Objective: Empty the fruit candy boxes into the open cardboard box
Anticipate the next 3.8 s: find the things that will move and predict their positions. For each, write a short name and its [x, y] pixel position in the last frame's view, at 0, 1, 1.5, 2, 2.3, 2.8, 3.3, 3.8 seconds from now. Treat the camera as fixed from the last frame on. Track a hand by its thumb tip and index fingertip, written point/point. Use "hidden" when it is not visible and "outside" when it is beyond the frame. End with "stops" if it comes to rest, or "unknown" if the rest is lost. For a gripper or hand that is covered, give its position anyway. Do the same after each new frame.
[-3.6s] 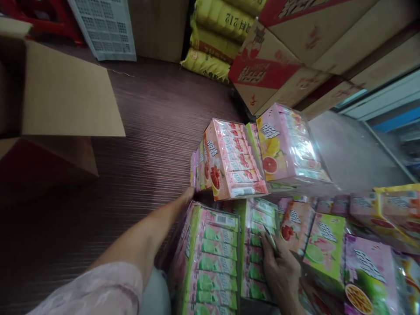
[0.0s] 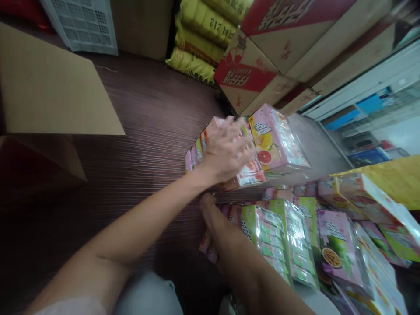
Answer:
stack of candy boxes with red-pink top box: [223, 157] [206, 140] [205, 140] [206, 141] [206, 140] [206, 141] [198, 141] [202, 141]
left hand: [256, 149]/[250, 141] [225, 142]/[220, 126] [216, 141]/[217, 127] [217, 141]/[215, 127] [220, 140]/[216, 127] [219, 134]/[216, 128] stops

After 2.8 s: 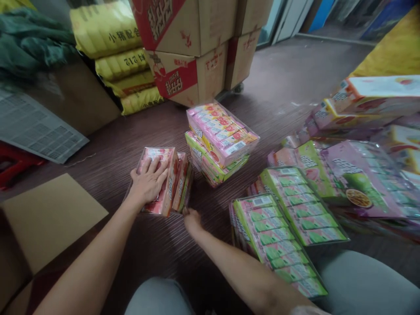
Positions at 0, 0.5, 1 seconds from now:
right hand: [185, 210]/[182, 216] [182, 193]/[180, 200] [172, 182]/[171, 191]

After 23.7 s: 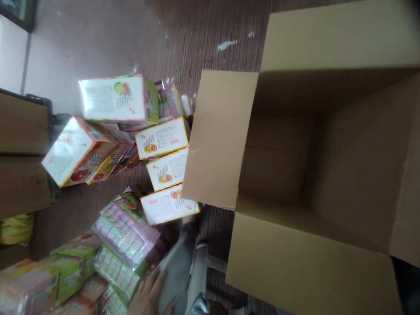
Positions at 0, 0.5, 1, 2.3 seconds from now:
open cardboard box: [315, 157] [315, 157] [315, 157] [302, 144]
left hand: [165, 298]/[165, 271] [170, 244]/[165, 227] [178, 252]/[170, 231] [211, 216]/[217, 199]

